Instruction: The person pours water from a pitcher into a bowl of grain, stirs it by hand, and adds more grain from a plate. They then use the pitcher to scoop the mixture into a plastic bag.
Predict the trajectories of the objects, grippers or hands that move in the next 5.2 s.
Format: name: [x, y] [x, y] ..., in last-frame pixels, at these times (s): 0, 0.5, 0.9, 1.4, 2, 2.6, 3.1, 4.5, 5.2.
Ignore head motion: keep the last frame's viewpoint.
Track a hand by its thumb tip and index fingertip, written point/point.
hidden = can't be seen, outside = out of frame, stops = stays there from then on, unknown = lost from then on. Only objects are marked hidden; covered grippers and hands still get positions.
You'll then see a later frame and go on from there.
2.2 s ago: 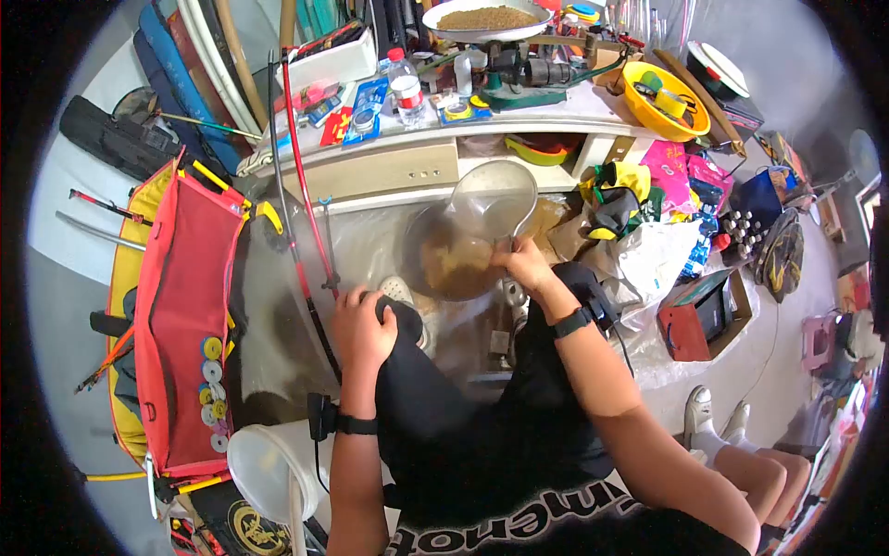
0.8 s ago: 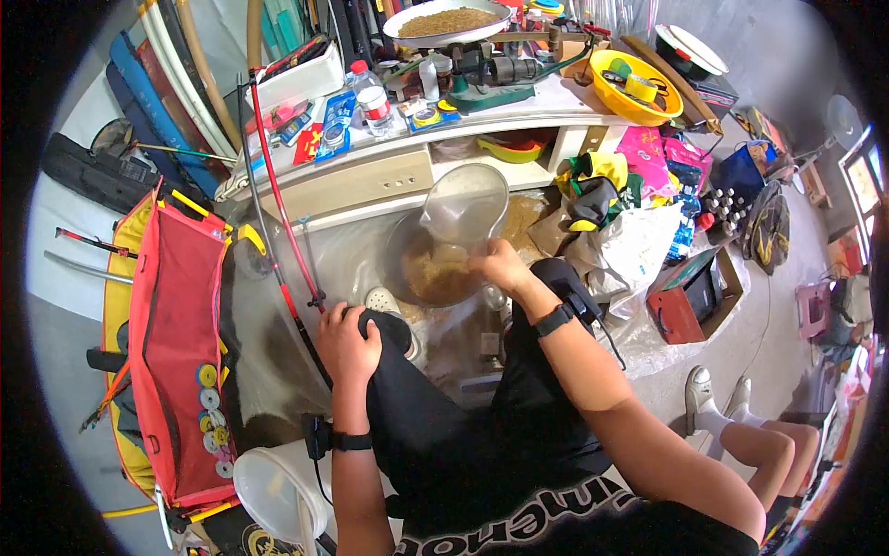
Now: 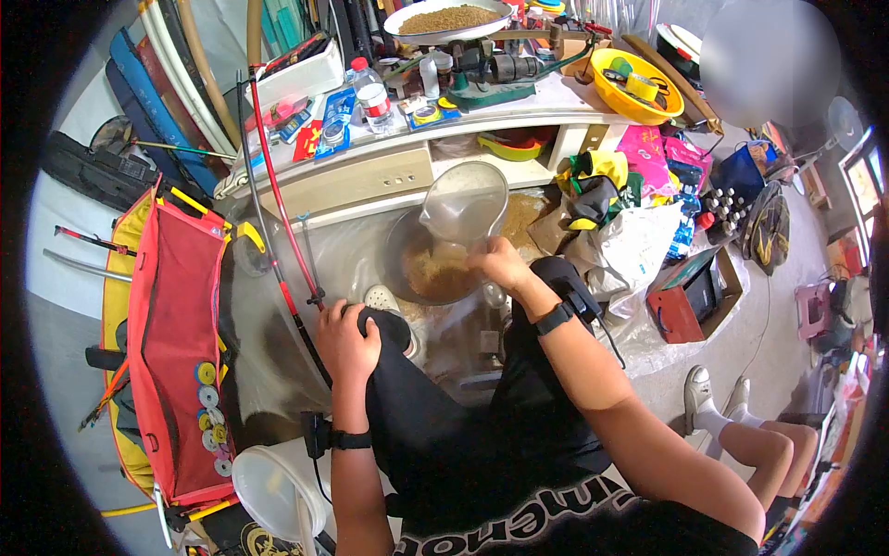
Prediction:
clear plastic pitcher: [465, 206] [465, 206] [464, 205] [464, 206] [463, 205] [477, 197] [478, 197] [469, 199] [437, 222]
left hand: [367, 320]/[359, 308] [366, 320]/[359, 307] [367, 320]/[358, 306] [366, 321]/[357, 307] [365, 321]/[356, 307] [349, 334]/[340, 319] [357, 333]/[348, 316] [410, 321]/[405, 298] [448, 296]/[446, 282]
right hand: [469, 260]/[469, 260] [466, 262]/[470, 258] [465, 262]/[470, 258] [466, 262]/[472, 260] [468, 259]/[472, 257] [474, 248]/[478, 248] [476, 248]/[478, 247] [472, 250]/[476, 258] [450, 276]/[455, 266]

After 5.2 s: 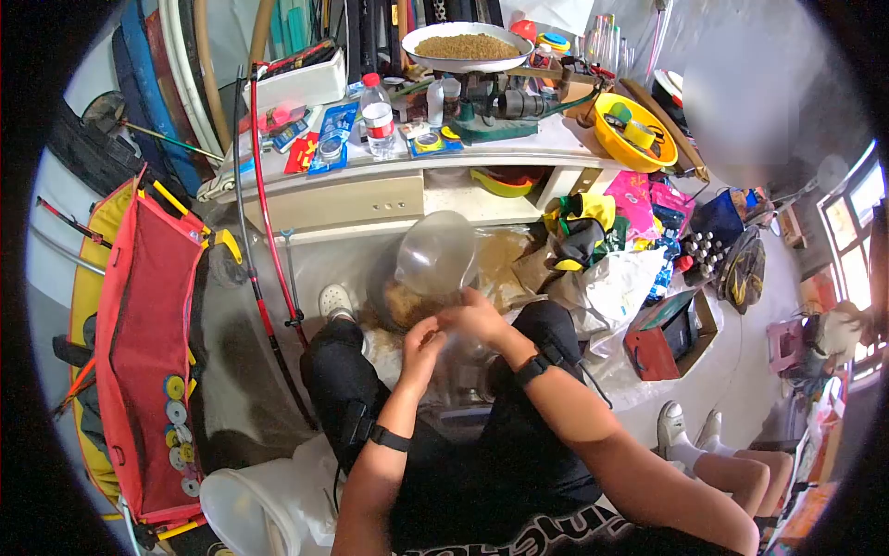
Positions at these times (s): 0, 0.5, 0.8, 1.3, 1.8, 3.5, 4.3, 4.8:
clear plastic pitcher: [436, 257] [432, 259] [434, 261] [434, 261] [429, 263] [439, 251] [435, 256] [413, 276]
right hand: [447, 314]/[450, 303] [438, 315]/[443, 304] [439, 316]/[447, 305] [443, 317]/[451, 303] [440, 317]/[446, 310] [451, 303]/[452, 303] [443, 317]/[440, 316] [431, 347]/[435, 334]

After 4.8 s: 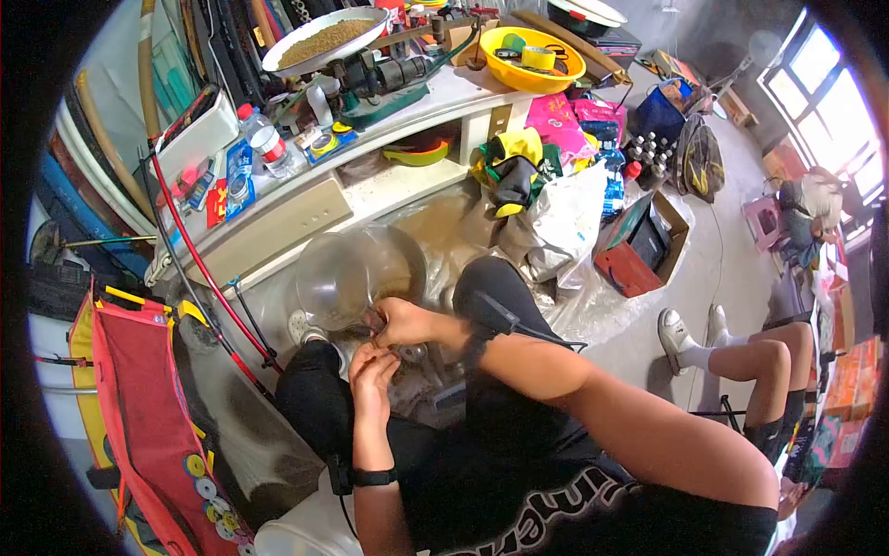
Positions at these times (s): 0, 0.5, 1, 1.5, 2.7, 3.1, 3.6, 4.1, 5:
clear plastic pitcher: [338, 282] [336, 284] [334, 290] [331, 300] [322, 304] [320, 312] [333, 317] [366, 313] [378, 295]
left hand: [382, 356]/[378, 343] [382, 356]/[381, 342] [382, 358]/[378, 343] [382, 359]/[378, 345] [383, 367]/[377, 354] [393, 370]/[380, 360] [402, 377]/[392, 357] [416, 378]/[409, 367] [408, 355]/[413, 348]
right hand: [379, 344]/[380, 330] [381, 346]/[379, 332] [381, 349]/[381, 337] [382, 355]/[373, 340] [385, 358]/[377, 341] [387, 360]/[384, 343] [388, 375]/[387, 348] [407, 373]/[419, 355] [414, 346]/[418, 353]

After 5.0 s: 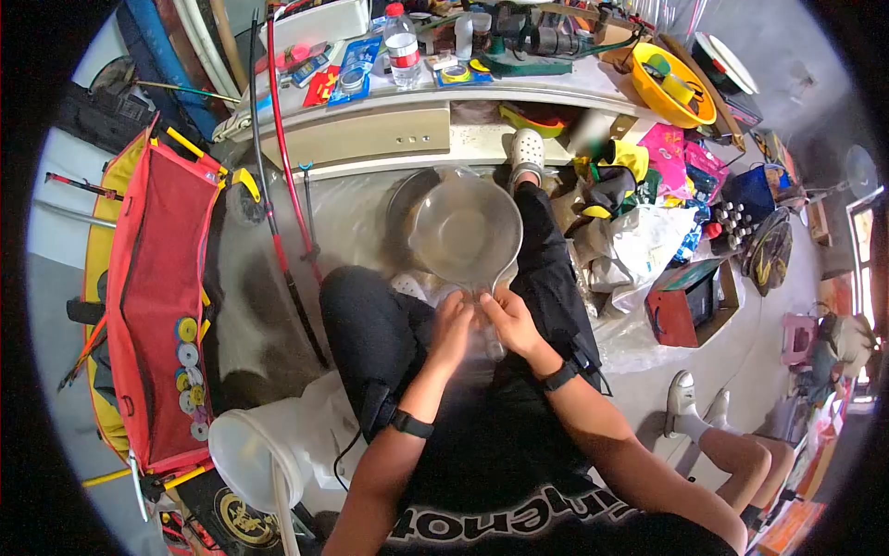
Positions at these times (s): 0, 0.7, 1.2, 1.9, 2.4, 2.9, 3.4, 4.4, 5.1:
clear plastic pitcher: [467, 234] [444, 246] [458, 248] [460, 251] [461, 255] [464, 254] [466, 255] [466, 257] [475, 257]
left hand: [470, 303]/[477, 298] [469, 300]/[481, 292] [472, 302]/[487, 300] [475, 312]/[487, 307] [475, 309]/[487, 306] [480, 308]/[490, 304] [476, 309]/[487, 304] [478, 311]/[488, 306] [486, 314]/[494, 311]
right hand: [481, 297]/[479, 306] [679, 448]/[675, 406] [698, 506]/[718, 476] [692, 484]/[713, 459] [700, 478]/[724, 455] [701, 463]/[726, 442] [736, 463]/[766, 444] [579, 204]/[589, 183] [527, 267]/[533, 251]

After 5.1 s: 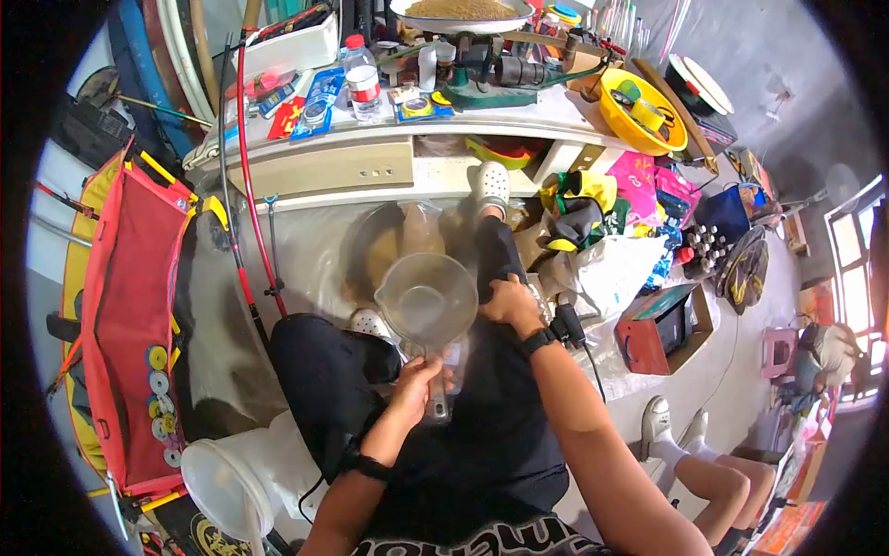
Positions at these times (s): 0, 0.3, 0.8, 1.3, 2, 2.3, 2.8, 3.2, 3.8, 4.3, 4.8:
clear plastic pitcher: [428, 300] [423, 300] [422, 304] [414, 308] [402, 309] [407, 307] [425, 301] [417, 303] stops
left hand: [439, 358]/[448, 354] [434, 359]/[444, 354] [434, 360]/[444, 351] [427, 357]/[438, 351] [419, 360]/[429, 353] [423, 362]/[435, 355] [435, 358]/[447, 353] stops

